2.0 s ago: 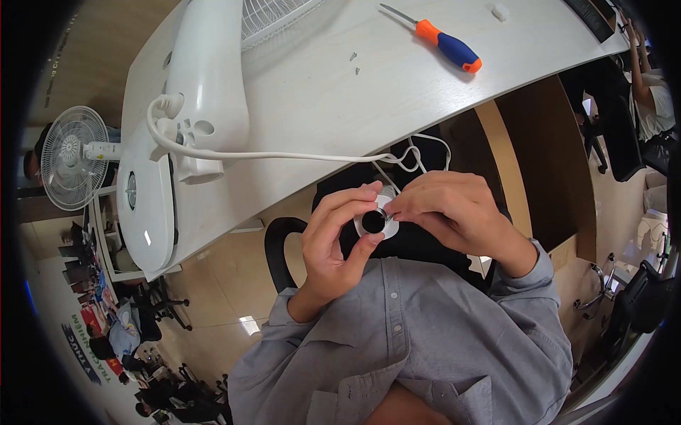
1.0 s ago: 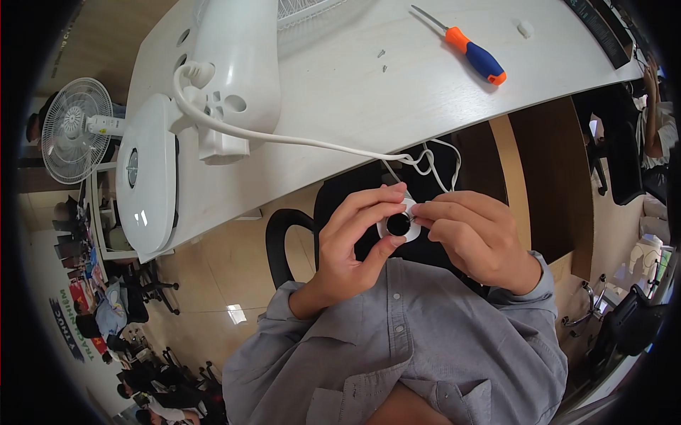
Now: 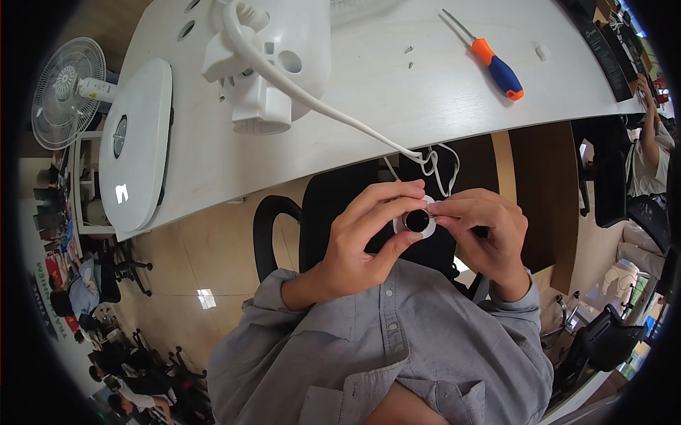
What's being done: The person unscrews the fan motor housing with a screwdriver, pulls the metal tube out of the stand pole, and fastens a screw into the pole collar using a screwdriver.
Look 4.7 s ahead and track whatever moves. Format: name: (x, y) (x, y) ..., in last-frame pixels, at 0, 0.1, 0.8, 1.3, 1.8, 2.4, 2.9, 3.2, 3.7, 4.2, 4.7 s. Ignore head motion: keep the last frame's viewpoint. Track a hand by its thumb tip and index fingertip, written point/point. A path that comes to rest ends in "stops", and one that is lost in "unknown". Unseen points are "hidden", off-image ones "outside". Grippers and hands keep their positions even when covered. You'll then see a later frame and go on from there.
right hand: (438, 219)/(458, 219) (438, 218)/(459, 218) (436, 222)/(455, 215) (438, 226)/(454, 218) (436, 224)/(445, 216) (430, 223)/(434, 208) (433, 222)/(437, 211) (432, 224)/(439, 214) (433, 227)/(433, 214) (433, 223)/(433, 208) (441, 221)/(436, 206)

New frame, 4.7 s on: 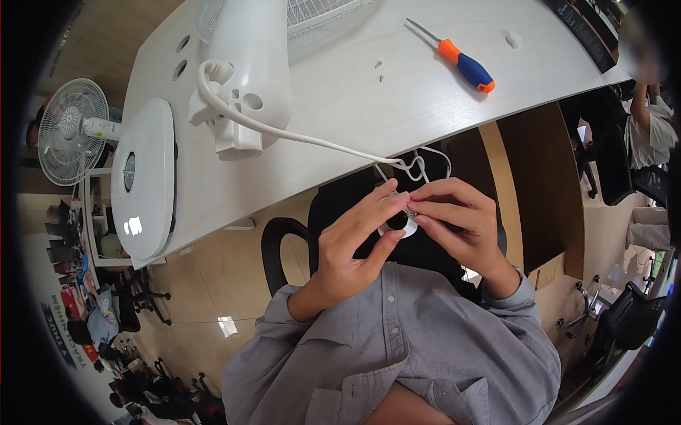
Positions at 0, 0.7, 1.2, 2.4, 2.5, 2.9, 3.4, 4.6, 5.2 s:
left hand: (398, 230)/(401, 199) (396, 230)/(391, 210) (396, 230)/(387, 212) (404, 227)/(393, 195) (403, 227)/(393, 195) (402, 225)/(399, 193) stops
right hand: (421, 219)/(412, 205) (418, 217)/(410, 205) (417, 220)/(414, 205) (409, 220)/(406, 203) (410, 218)/(407, 203) (426, 218)/(423, 204) (433, 227)/(431, 208) (439, 217)/(429, 215) (427, 223)/(426, 214)

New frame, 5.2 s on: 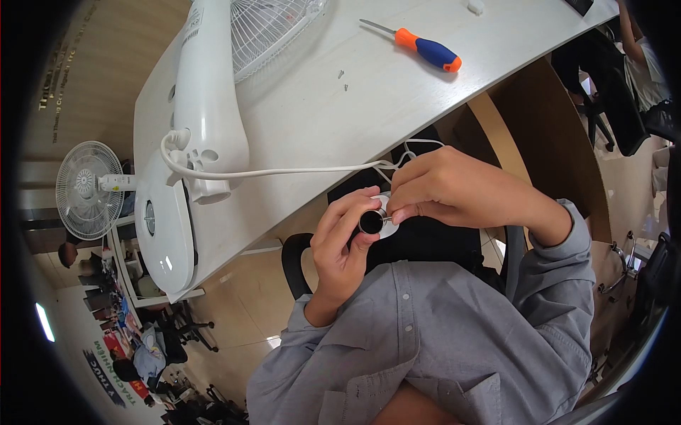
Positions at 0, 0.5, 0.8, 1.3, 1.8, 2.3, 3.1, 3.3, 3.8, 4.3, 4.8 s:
white fan stand pole with metal tube: (379, 217) (379, 216) (380, 216) (380, 216) (382, 216) (378, 216) (359, 239) (314, 320) (350, 308) (357, 287) (352, 287)
small metal screw: (388, 218) (388, 216) (390, 218) (393, 225) (393, 227) (402, 223) (417, 215) (441, 224) (453, 242) (416, 229) (391, 220)
left hand: (380, 226)/(376, 199) (381, 228)/(374, 198) (383, 228)/(375, 198) (380, 230)/(372, 197) (383, 228)/(374, 201) (377, 228)/(367, 194) (336, 275)/(330, 229) (257, 367)/(218, 307) (356, 177)/(400, 183) (371, 203)/(386, 206) (367, 202)/(379, 206)
right hand: (400, 224)/(400, 213) (399, 218)/(395, 207) (402, 216)/(396, 205) (408, 241)/(407, 218) (410, 64)/(410, 37) (402, 238)/(396, 216) (418, 220)/(403, 212) (443, 226)/(428, 221) (468, 246)/(463, 238) (387, 225)/(392, 222) (376, 216)/(385, 212)

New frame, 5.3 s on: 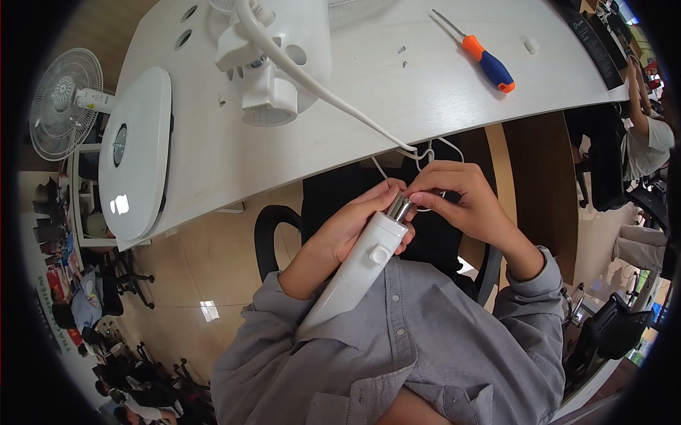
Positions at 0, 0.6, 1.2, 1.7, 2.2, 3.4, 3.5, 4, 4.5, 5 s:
white fan stand pole with metal tube: (355, 271) (356, 268) (347, 263) (338, 262) (342, 263) (354, 248) (355, 251) (353, 260) stops
small metal screw: (409, 199) (410, 195) hidden hidden hidden (405, 168) (405, 171) (406, 185) stops
left hand: (391, 183)/(403, 189) (391, 180)/(401, 189) (370, 176)/(386, 180) (348, 173)/(364, 176) (360, 175)/(375, 179) (392, 159)/(408, 162) (393, 162)/(407, 165) (398, 179)/(404, 174) stops
right hand: (415, 198)/(413, 195) (421, 194)/(410, 187) (452, 197)/(445, 189) (393, 212)/(391, 204) (387, 200)/(390, 197) (412, 174)/(407, 157) (412, 178)/(406, 161) (412, 188)/(405, 175) (412, 185)/(410, 172) (414, 190)/(413, 176)

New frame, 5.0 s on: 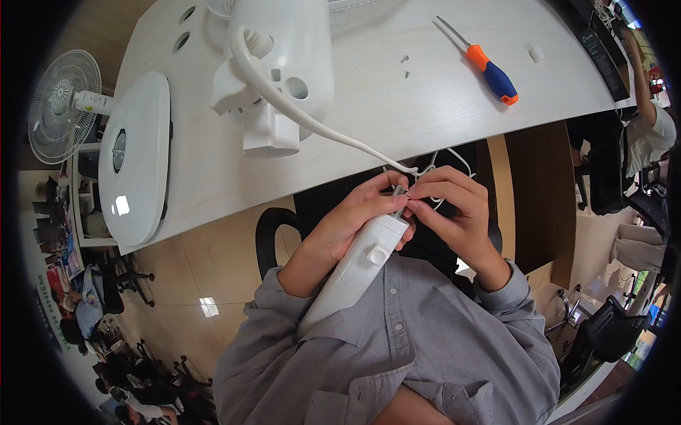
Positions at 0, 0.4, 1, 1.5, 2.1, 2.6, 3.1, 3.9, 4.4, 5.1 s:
blue and orange screwdriver: (486, 68) (486, 68) (541, 79) (517, 194) (510, 196) (505, 200) (494, 212) (461, 218) (466, 202) (448, 200)
left hand: (401, 196)/(403, 190) (398, 195)/(401, 187) (398, 195)/(401, 188) (400, 199)/(403, 190) (400, 197)/(401, 188) (399, 195)/(400, 186) (400, 194)/(402, 186) (396, 182)/(401, 186) stops
right hand: (414, 206)/(413, 192) (442, 180)/(446, 160) (562, 88)/(556, 71) (550, 219)/(536, 136) (531, 220)/(526, 139) (522, 232)/(520, 144) (491, 293)/(536, 212) (478, 303)/(475, 254) (487, 250)/(485, 224) (455, 238)/(464, 232)

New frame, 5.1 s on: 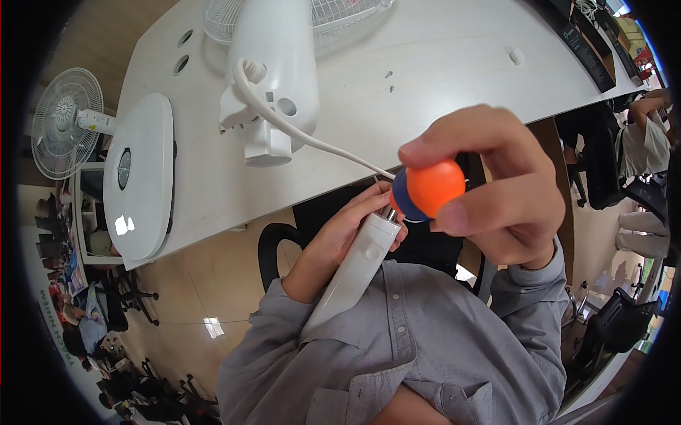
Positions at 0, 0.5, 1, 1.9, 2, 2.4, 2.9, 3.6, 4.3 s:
blue and orange screwdriver: (419, 192) (424, 195) (440, 204) (421, 185) (426, 197) (422, 187) (428, 206) (466, 204) (460, 202)
right hand: (429, 225)/(428, 213) (432, 257)/(431, 213) (466, 266)/(444, 232) (420, 235)/(392, 210) (428, 242)/(403, 231) (411, 260)/(403, 213) (422, 265)/(404, 222) (451, 258)/(474, 189) (444, 257)/(471, 189)

